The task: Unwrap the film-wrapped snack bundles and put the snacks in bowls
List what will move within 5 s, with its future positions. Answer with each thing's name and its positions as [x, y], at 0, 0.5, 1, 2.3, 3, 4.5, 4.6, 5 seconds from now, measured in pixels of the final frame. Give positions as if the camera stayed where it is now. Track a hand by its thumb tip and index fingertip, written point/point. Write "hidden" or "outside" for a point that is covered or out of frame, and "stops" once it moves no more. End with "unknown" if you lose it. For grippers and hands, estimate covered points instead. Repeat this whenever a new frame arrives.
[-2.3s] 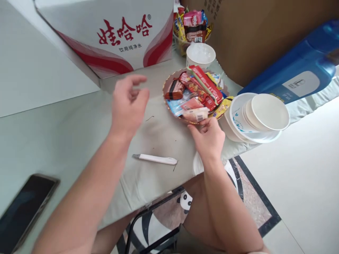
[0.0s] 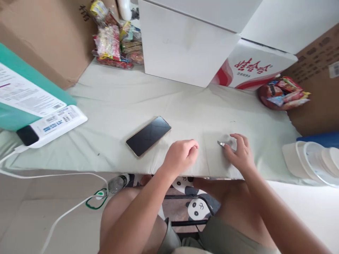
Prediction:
stack of leaf-print paper bowls: [328, 162] [328, 162] [331, 155] hidden [283, 144] stops
paper bowl with blue leaf print: hidden hidden hidden hidden [229, 104] [206, 101] stops
white plastic bowl: [314, 164] [314, 164] [314, 164] [314, 164] [314, 164] hidden hidden [234, 108]
left hand: [193, 149]/[198, 154] [212, 151]/[211, 155] [212, 150]/[210, 151] [211, 153]/[213, 159] [203, 149]/[207, 155] [201, 149]/[204, 153] [200, 149]/[203, 152] [191, 135]/[193, 137]
right hand: [226, 146]/[228, 137] [290, 177]/[293, 170] [319, 165]/[325, 162] unknown

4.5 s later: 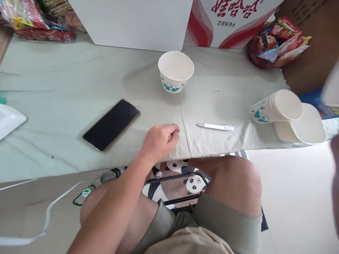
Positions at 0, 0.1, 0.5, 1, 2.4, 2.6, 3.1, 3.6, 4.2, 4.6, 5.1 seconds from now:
white utility knife: [216, 127] [216, 127] [216, 127] [216, 127] [216, 127] [216, 127] [216, 127] [216, 127] [216, 127] [214, 119] [187, 122]
bundle of brown and green snack packets: hidden hidden hidden hidden outside outside outside [120, 72] [178, 108] [185, 101] [180, 103]
left hand: [173, 133]/[178, 136] [172, 132]/[178, 135] [152, 118]/[159, 119] [77, 109]/[75, 101] [64, 114]/[59, 113] [59, 114]/[55, 113] [61, 111]/[56, 112] [117, 104]/[117, 106] [185, 111]/[169, 98] [182, 109]/[175, 97] [182, 117]/[177, 102]

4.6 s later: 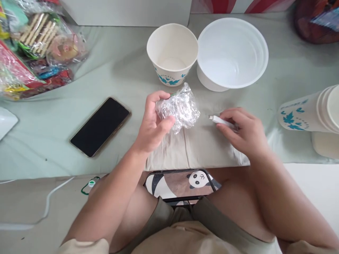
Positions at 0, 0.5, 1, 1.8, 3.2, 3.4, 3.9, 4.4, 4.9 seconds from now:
white utility knife: [225, 123] [187, 131] [194, 129] [215, 116] stops
bundle of brown and green snack packets: [179, 110] [175, 110] [147, 98] [174, 133] [160, 120] [154, 118] [176, 136] [186, 132] [184, 140]
clear cling film: hidden hidden hidden [194, 140] [145, 92] [137, 93] [183, 101] [183, 101] [180, 110]
left hand: [176, 120]/[170, 97] [178, 126]/[173, 105] [145, 102]/[137, 86] [176, 123]/[184, 111] [153, 101]/[158, 102] [140, 96]/[147, 99] [177, 116]/[178, 114] [184, 123]/[171, 132] [178, 120]/[163, 137]
right hand: [217, 125]/[218, 123] [180, 127]/[179, 140] [188, 129]/[188, 137] [190, 138]/[193, 139] [189, 139]/[187, 143] [185, 149]/[187, 152] [176, 138]/[192, 122] [176, 140]/[184, 116] [186, 128]/[193, 126]

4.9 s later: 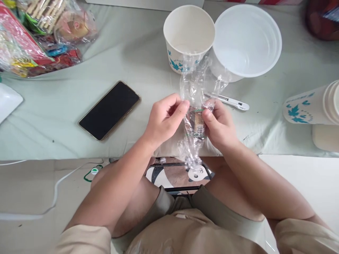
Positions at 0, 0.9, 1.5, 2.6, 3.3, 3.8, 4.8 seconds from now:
bundle of brown and green snack packets: [197, 123] [186, 114] [202, 117] [258, 49] [248, 52] stops
clear cling film: [196, 92] [185, 88] [149, 100] [125, 94] [178, 111] [184, 88] [186, 112]
right hand: [202, 109]/[204, 112] [205, 103]/[209, 94] [216, 103]/[188, 107] outside [263, 69]/[231, 96] [241, 96]/[229, 83] [236, 107]/[242, 92]

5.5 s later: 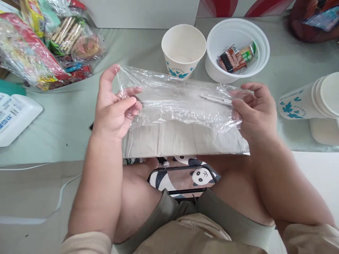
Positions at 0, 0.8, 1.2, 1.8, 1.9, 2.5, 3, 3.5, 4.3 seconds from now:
clear cling film: [180, 101] [181, 109] [184, 113] [186, 126] [185, 127] [184, 109] [187, 103] [184, 119] [188, 120]
left hand: [139, 101]/[117, 67] [162, 92]/[168, 90] [167, 108]/[160, 85] [171, 116]/[168, 118] [179, 124]/[174, 110] [179, 121]/[176, 115] [175, 112]/[176, 102] [175, 118]/[171, 113] [179, 124]/[188, 119]
right hand: [230, 100]/[240, 90] [192, 111]/[195, 117] [205, 104]/[218, 81] [197, 120]/[204, 122] [201, 120]/[205, 125] [192, 114]/[196, 115] [193, 114]/[193, 103] [192, 116]/[199, 114] [188, 120]/[194, 102]

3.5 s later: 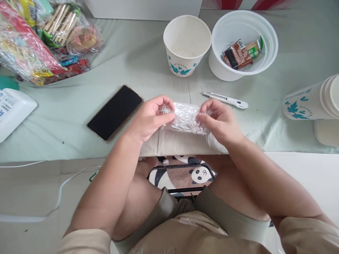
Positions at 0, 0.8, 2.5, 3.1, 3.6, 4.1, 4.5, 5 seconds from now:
clear cling film: [185, 118] [190, 119] [185, 48] stops
film-wrapped yellow and pink snack bundle: [25, 49] [25, 49] [25, 49] [25, 49] [25, 49] [106, 76] [171, 97] [182, 102]
left hand: [177, 117]/[172, 111] [180, 123]/[190, 118] [135, 91]/[137, 98] [89, 92]/[81, 104] [46, 97]/[51, 113] [44, 89]/[55, 110] [160, 123]/[150, 86] [177, 116]/[181, 100]
right hand: [194, 115]/[201, 113] [190, 119]/[197, 100] [178, 16]/outside unknown

